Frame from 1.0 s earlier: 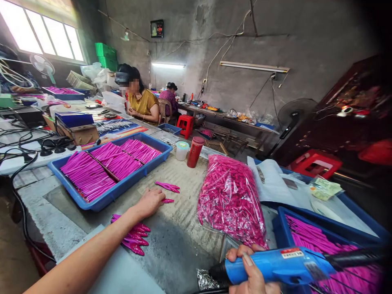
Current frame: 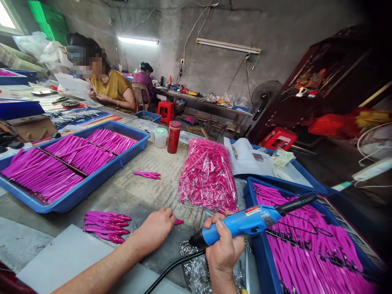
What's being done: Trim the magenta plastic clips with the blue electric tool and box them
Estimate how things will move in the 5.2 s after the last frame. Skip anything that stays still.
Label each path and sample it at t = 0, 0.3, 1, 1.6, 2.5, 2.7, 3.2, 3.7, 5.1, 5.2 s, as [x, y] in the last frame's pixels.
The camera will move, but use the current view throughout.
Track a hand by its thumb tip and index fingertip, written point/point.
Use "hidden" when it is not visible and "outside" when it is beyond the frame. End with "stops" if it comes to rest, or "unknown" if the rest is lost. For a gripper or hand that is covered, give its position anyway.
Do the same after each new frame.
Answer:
blue electric tool: [239, 225] [240, 224] [239, 224] [240, 223] [219, 200] [209, 194] [203, 190] [202, 191] [239, 217] [240, 217]
magenta plastic clip: [175, 221] [166, 215] [169, 213] [170, 214] [171, 216] [171, 215] [172, 214] [172, 214] [177, 225] [177, 226]
left hand: [168, 223]/[171, 226] [160, 217]/[160, 221] [166, 217]/[164, 221] [166, 218]/[165, 220] [166, 220]/[165, 223] [166, 219]/[167, 222] [167, 219]/[170, 223] [167, 219]/[170, 223] [172, 228]/[173, 232] [172, 228]/[172, 232]
right hand: [219, 218]/[227, 215] [220, 218]/[226, 215] [220, 218]/[226, 215] [219, 217]/[226, 214] [196, 199]/[207, 196] [188, 194]/[200, 189] [182, 192]/[195, 184] [181, 192]/[193, 187] [212, 212]/[223, 206] [212, 212]/[224, 208]

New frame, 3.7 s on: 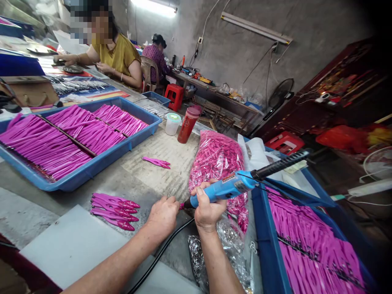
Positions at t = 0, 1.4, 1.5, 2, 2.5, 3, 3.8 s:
blue electric tool: [223, 189] [268, 226] [268, 226] [263, 222] [257, 215] [237, 201] [212, 176]
magenta plastic clip: [180, 206] [184, 216] stops
left hand: [175, 210]/[176, 213] [180, 220]/[179, 223] [179, 219]/[178, 223] [181, 218]/[180, 223] stops
right hand: [200, 187]/[211, 183] [237, 215]/[246, 210] [237, 216]/[247, 211] [234, 214]/[242, 209] [230, 208]/[238, 204] [214, 195]/[224, 193] [191, 188]/[199, 183]

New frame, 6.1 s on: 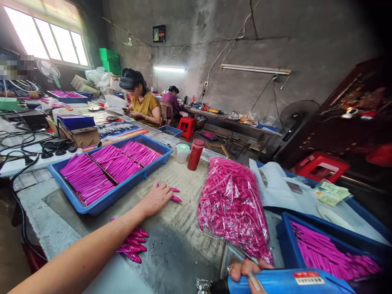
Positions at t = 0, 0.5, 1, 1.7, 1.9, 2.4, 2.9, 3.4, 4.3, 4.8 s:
blue electric tool: hidden [286, 288] [284, 285] [283, 285] [282, 284] [283, 282] [284, 282] [283, 284] [235, 227] [229, 221]
magenta plastic clip: [171, 198] [172, 220] [187, 230] [185, 238] [185, 239] [186, 240] [187, 241] [189, 243] [187, 243] [187, 241]
left hand: [169, 196]/[169, 197] [170, 220]/[169, 220] [182, 228]/[181, 232] [180, 237]/[178, 242] [179, 240]/[177, 245] [181, 241]/[178, 246] [181, 242]/[178, 247] [181, 245]/[179, 248] [183, 244]/[183, 249] [181, 246]/[184, 250]

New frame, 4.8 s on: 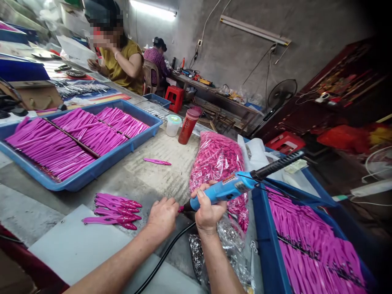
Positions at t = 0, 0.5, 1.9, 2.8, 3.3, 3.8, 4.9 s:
blue electric tool: [223, 190] [219, 190] [248, 212] [230, 195] [218, 188] [210, 181] hidden
magenta plastic clip: [180, 208] [180, 209] [183, 213] [184, 214] [184, 214] [184, 212] [116, 209]
left hand: [173, 212]/[175, 215] [174, 211]/[175, 214] [179, 216]/[178, 218] [179, 215]/[179, 220] [179, 215]/[178, 219] [179, 214]/[180, 218] [115, 213]/[120, 215]
right hand: [201, 190]/[212, 183] [198, 190]/[205, 188] [222, 207]/[229, 203] [207, 191]/[219, 185] [197, 190]/[207, 185] [191, 188]/[199, 186] unknown

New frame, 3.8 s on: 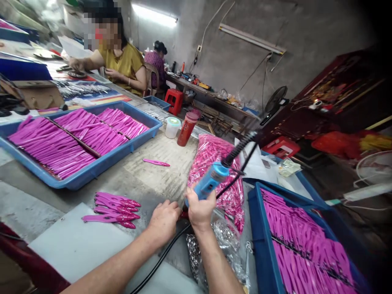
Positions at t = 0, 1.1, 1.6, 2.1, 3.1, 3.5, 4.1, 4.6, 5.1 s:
blue electric tool: [208, 182] hidden hidden [263, 234] [257, 231] stops
magenta plastic clip: [183, 213] [116, 208] hidden hidden hidden hidden hidden hidden hidden
magenta plastic clip: [157, 163] [157, 163] [157, 165] [165, 171] [175, 205] [175, 217] [171, 208] [176, 209] [177, 209]
left hand: [177, 214]/[178, 218] [115, 212]/[119, 215] [150, 172]/[151, 172] [163, 172]/[162, 174] [171, 203]/[170, 207] [170, 218]/[170, 222] [169, 212]/[166, 214] [175, 211]/[171, 215] [175, 212]/[172, 216]

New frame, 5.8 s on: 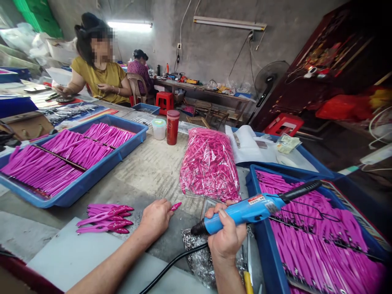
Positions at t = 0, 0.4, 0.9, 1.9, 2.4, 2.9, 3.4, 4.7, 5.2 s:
blue electric tool: [244, 212] [244, 213] [244, 213] [212, 185] [210, 183] [203, 183] [198, 180] [228, 196] [223, 191]
left hand: [170, 211]/[168, 215] [169, 210]/[167, 215] [170, 210]/[167, 215] [170, 211]/[172, 216] [170, 211]/[172, 216] stops
right hand: [222, 210]/[228, 205] [223, 209]/[230, 204] [224, 210]/[229, 205] [189, 186]/[202, 182] [188, 185]/[200, 181] [180, 187]/[189, 184] [176, 187]/[186, 185] [203, 194]/[214, 189] [200, 190]/[211, 187]

